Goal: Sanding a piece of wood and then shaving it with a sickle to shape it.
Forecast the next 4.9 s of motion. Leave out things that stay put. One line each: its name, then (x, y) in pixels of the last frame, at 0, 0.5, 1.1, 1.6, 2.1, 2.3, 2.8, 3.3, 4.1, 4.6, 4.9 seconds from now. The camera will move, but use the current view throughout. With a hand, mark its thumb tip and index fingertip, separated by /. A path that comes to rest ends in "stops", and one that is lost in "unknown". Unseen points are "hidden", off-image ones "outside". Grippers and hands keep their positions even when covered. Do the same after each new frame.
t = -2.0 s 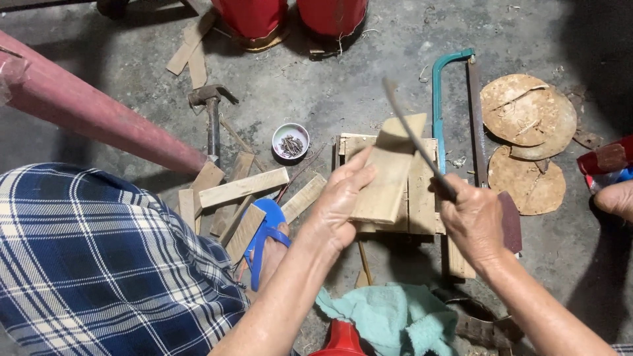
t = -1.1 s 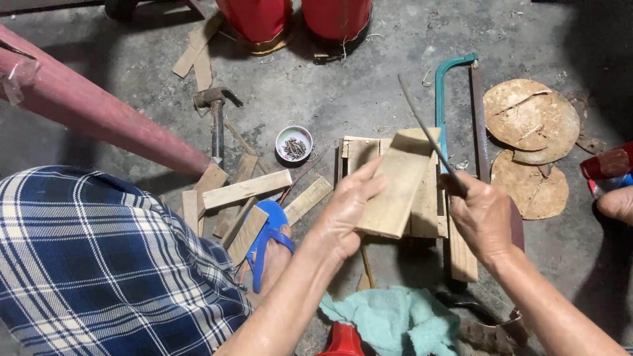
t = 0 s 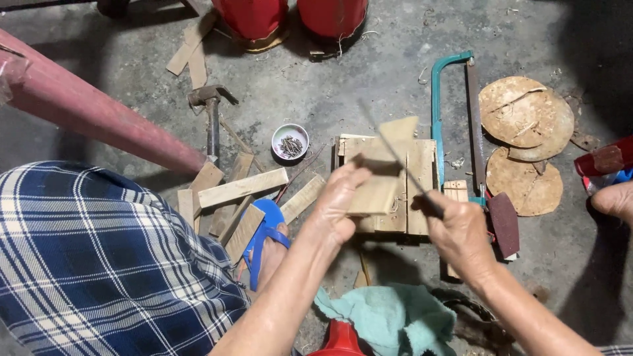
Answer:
wide pale wooden board: (383, 168) (370, 169) (400, 185) (424, 176) (426, 181) (393, 170) (395, 168) (393, 169) (392, 173) (392, 179) (388, 174)
curved steel sickle: (405, 168) (388, 182) (428, 174) (468, 164) (426, 164) (401, 172) (399, 175) (393, 175) (389, 174) (406, 167) (403, 170)
left hand: (367, 171)/(370, 162) (359, 175)/(355, 166) (392, 181)/(388, 171) (412, 176)/(409, 170) (421, 174)/(434, 191) (387, 161)/(411, 180) (379, 158)/(406, 172) (380, 166)/(400, 179) (380, 168)/(401, 177) (384, 171)/(408, 187) (380, 174)/(397, 187)
right hand: (421, 201)/(415, 220) (421, 229)/(406, 229) (452, 206)/(429, 193) (473, 200)/(452, 183) (451, 206)/(439, 207) (430, 211)/(423, 217) (427, 212)/(414, 221) (432, 223)/(421, 218) (431, 221)/(419, 219) (441, 204)/(435, 206) (435, 215)/(429, 210)

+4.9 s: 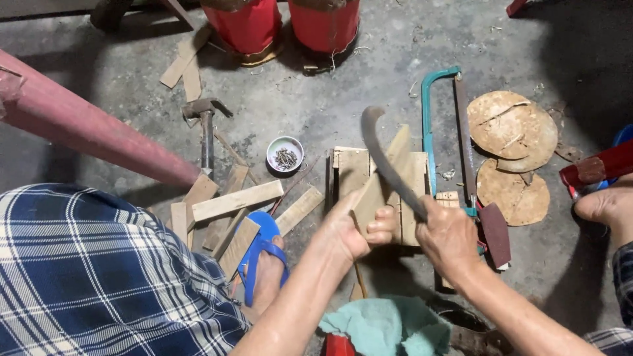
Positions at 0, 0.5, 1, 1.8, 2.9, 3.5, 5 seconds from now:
wide pale wooden board: (382, 184) (379, 182) (387, 191) (388, 196) (388, 198) (397, 205) (376, 189)
curved steel sickle: (396, 179) (390, 177) (419, 157) (408, 169) (426, 156) (430, 153) (398, 175)
left hand: (374, 184)/(390, 197) (375, 179)/(394, 194) (378, 191)/(389, 208) (381, 196)/(387, 215) (384, 190)/(381, 216) (392, 198)/(400, 207) (368, 187)/(361, 179)
right hand: (428, 223)/(422, 218) (423, 223)/(415, 216) (450, 202)/(437, 203) (437, 220)/(429, 215) (451, 211)/(440, 208) (446, 186)/(445, 150) (406, 202)/(399, 209)

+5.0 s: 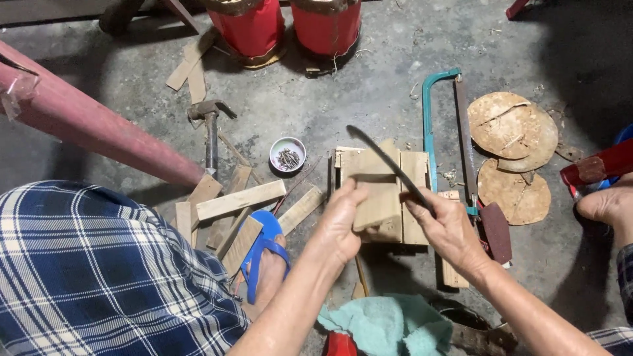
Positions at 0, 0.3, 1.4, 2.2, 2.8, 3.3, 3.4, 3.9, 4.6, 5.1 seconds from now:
wide pale wooden board: (377, 187) (358, 177) (407, 205) (402, 194) (368, 210) (364, 204) (363, 204) (363, 203) (376, 208) (372, 208)
curved steel sickle: (399, 173) (382, 182) (437, 150) (411, 176) (352, 220) (381, 194) (379, 195) (380, 193) (414, 167) (401, 177)
left hand: (369, 184)/(362, 178) (347, 180)/(341, 174) (401, 201)/(390, 181) (368, 192)/(384, 211) (363, 202)/(341, 210) (367, 172)/(367, 167) (366, 178)/(365, 169) (370, 172)/(377, 185) (387, 176)/(395, 191) (379, 183)/(388, 190)
right hand: (407, 200)/(400, 206) (395, 207)/(390, 218) (444, 191)/(435, 190) (431, 219)/(412, 188) (381, 255)/(393, 193) (410, 229)/(389, 217) (412, 237)/(387, 222) (416, 226)/(395, 228) (436, 204)/(415, 206) (416, 209)/(405, 214)

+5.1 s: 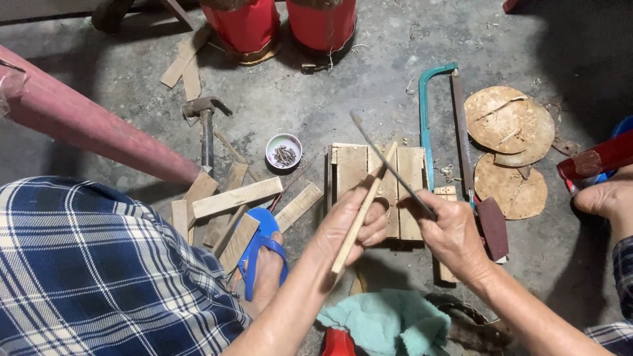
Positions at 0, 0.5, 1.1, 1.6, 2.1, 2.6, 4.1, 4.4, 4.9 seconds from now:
wide pale wooden board: (366, 206) (378, 218) (364, 203) (362, 208) (359, 208) (354, 209) (357, 205) (354, 210) (355, 216)
curved steel sickle: (396, 173) (427, 153) (380, 188) (379, 186) (380, 185) (380, 183) (391, 176) (385, 181) (387, 181)
left hand: (373, 180)/(382, 187) (384, 184)/(395, 171) (369, 182)/(372, 194) (361, 190)/(367, 190) (360, 184)/(355, 162) (353, 179)/(349, 162) (363, 178)/(359, 153) (353, 177)/(353, 152) (362, 183)/(358, 155)
right hand: (411, 205)/(400, 211) (432, 187)/(420, 187) (407, 220)/(390, 223) (399, 216)/(396, 229) (409, 225)/(397, 232) (413, 224)/(394, 224) (411, 213)/(398, 217) (407, 217)/(394, 226) (413, 212)/(398, 220)

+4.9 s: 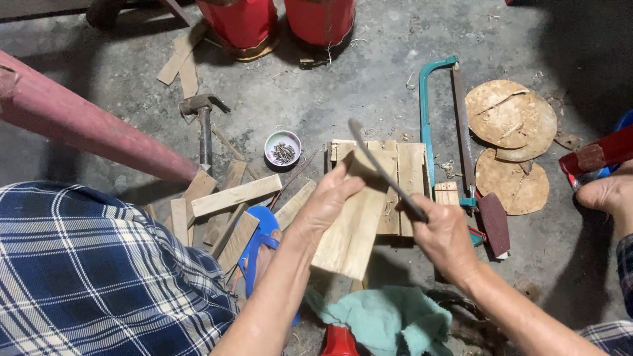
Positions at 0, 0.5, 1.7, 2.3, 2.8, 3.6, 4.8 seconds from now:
curved steel sickle: (388, 178) (396, 169) (394, 172) (393, 174) (397, 167) (386, 174) (371, 189)
left hand: (363, 180)/(358, 152) (366, 178)/(362, 148) (348, 181)/(348, 160) (343, 185)/(342, 162) (354, 185)/(348, 169) (362, 186)/(358, 161) (347, 183)/(348, 161)
right hand: (414, 209)/(399, 217) (421, 210)/(401, 210) (413, 199)/(401, 208) (410, 197)/(400, 206) (414, 190)/(404, 199) (405, 204)/(398, 221) (399, 229)/(392, 240)

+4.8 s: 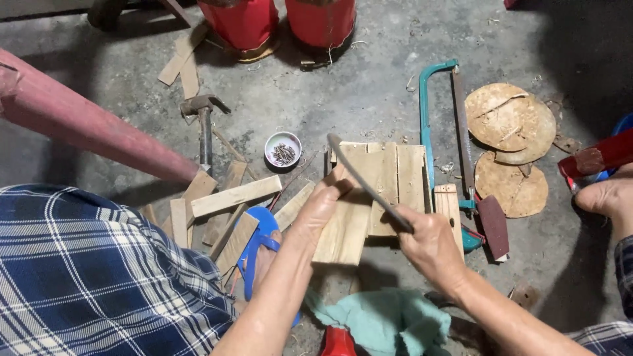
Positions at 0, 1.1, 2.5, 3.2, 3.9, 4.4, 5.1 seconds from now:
wide pale wooden board: (347, 208) (361, 219) (359, 226) (344, 210) (344, 210) (365, 177) (347, 173)
curved steel sickle: (370, 191) (401, 166) (388, 172) (368, 181) (365, 181) (376, 174) (370, 185)
left hand: (346, 185)/(347, 162) (370, 194)/(362, 176) (371, 188)/(381, 194) (357, 203)/(369, 212) (349, 191)/(360, 205) (345, 175)/(325, 168) (228, 284)/(237, 236)
right hand: (397, 230)/(390, 242) (422, 200)/(409, 204) (415, 207)/(396, 205) (399, 215)/(394, 232) (400, 214)/(394, 228) (403, 220)/(398, 193) (403, 224)/(397, 195)

